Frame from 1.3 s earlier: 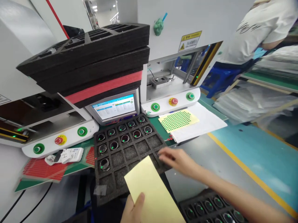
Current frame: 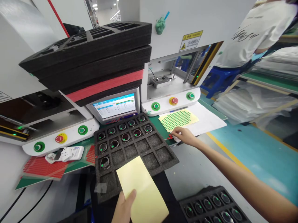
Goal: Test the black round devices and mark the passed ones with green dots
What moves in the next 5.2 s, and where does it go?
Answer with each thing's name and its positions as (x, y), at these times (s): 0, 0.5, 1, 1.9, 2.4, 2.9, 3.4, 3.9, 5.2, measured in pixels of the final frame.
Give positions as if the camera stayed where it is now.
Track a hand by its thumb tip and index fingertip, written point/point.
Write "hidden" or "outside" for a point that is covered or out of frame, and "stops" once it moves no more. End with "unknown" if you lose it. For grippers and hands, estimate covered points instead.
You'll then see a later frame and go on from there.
blank yellow backing sheet: (142, 191) (143, 192) (142, 192) (140, 194) (138, 193) (136, 190) (131, 199) (131, 198) (135, 193)
clump of red stickers: (170, 136) (169, 137) (170, 137) (169, 139) (169, 140) (136, 185) (121, 199) (122, 194) (130, 188)
left hand: (133, 187)/(133, 187) (136, 187)/(135, 187) (135, 187)/(135, 186) (134, 188)/(134, 187) (131, 192)/(132, 194) (129, 186)/(132, 185) (125, 188)/(129, 189) (126, 186)/(129, 186) (127, 185)/(127, 181)
right hand: (168, 132)/(172, 136) (168, 134)/(171, 136) (171, 137)/(171, 138) (171, 140)/(173, 141) (169, 138)/(172, 142) (145, 181)/(141, 183) (134, 197)/(128, 197) (137, 193)/(131, 195) (166, 138)/(169, 140)

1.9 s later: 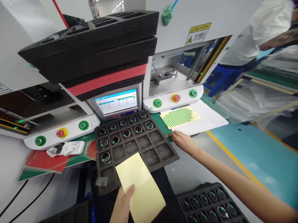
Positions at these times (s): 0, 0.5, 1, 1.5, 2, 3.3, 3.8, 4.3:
blank yellow backing sheet: (140, 188) (138, 187) (136, 184) (130, 193) (131, 192) (136, 187) (140, 184) (143, 191)
clump of red stickers: (170, 136) (170, 136) (138, 179) (124, 192) (126, 187) (131, 183) (138, 181) (140, 185)
small red sticker: hidden hidden hidden hidden hidden (168, 136) (150, 183) (147, 187)
left hand: (134, 182)/(134, 182) (132, 186)/(132, 188) (130, 180)/(133, 179) (126, 182)/(130, 183) (127, 180)/(130, 181) (127, 179)/(128, 175) (133, 175)/(132, 170) (135, 179)/(138, 176)
right hand: (171, 137)/(174, 138) (170, 135)/(173, 138) (146, 176)/(142, 178) (135, 191)/(128, 191) (138, 187)/(132, 188) (167, 135)/(170, 137) (154, 179)/(154, 186) (150, 181)/(151, 189)

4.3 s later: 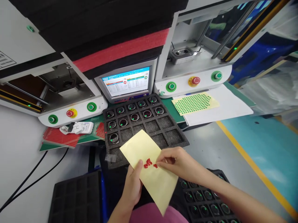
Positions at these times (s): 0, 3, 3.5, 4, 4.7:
blank yellow backing sheet: (150, 168) (142, 127) stops
clump of red stickers: (148, 164) (138, 123) stops
small red sticker: (156, 166) (142, 126) stops
black round device: hidden (105, 148) (114, 176) (120, 176) (123, 178)
left hand: (143, 158)/(145, 156) (105, 146)/(110, 146) (116, 180)/(118, 171) (120, 181)/(124, 171) (123, 182)/(129, 172)
right hand: (158, 161)/(158, 167) (153, 149)/(149, 149) (120, 176)/(116, 177) (127, 171)/(127, 177) (129, 177)/(129, 182)

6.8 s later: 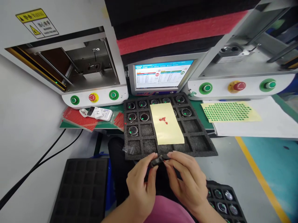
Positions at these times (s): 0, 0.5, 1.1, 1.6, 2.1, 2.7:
black round device: (157, 161) (130, 147) (135, 152) (137, 151) (113, 154) (132, 160)
small red sticker: hidden hidden hidden (121, 191) (98, 190) (107, 192)
piece of clear tape: (129, 149) hidden hidden hidden (125, 153) (136, 160)
left hand: (151, 165)/(156, 156) (133, 149)/(131, 141) (135, 152)/(136, 143) (135, 150)/(135, 147) (114, 151)/(116, 151) (121, 152)/(138, 158)
right hand: (169, 161)/(165, 163) (157, 174)/(154, 179) (138, 189)/(148, 193) (144, 170)/(151, 176) (132, 150)/(133, 153) (138, 167)/(145, 162)

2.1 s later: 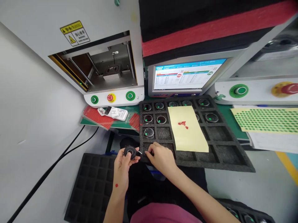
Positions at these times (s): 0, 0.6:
black round device: (130, 152) (150, 161)
small red sticker: (116, 185) (126, 188)
piece of clear tape: (141, 153) (159, 161)
left hand: (131, 150)/(133, 150) (140, 152)/(156, 159)
right hand: (148, 151)/(148, 154) (159, 168)/(165, 165)

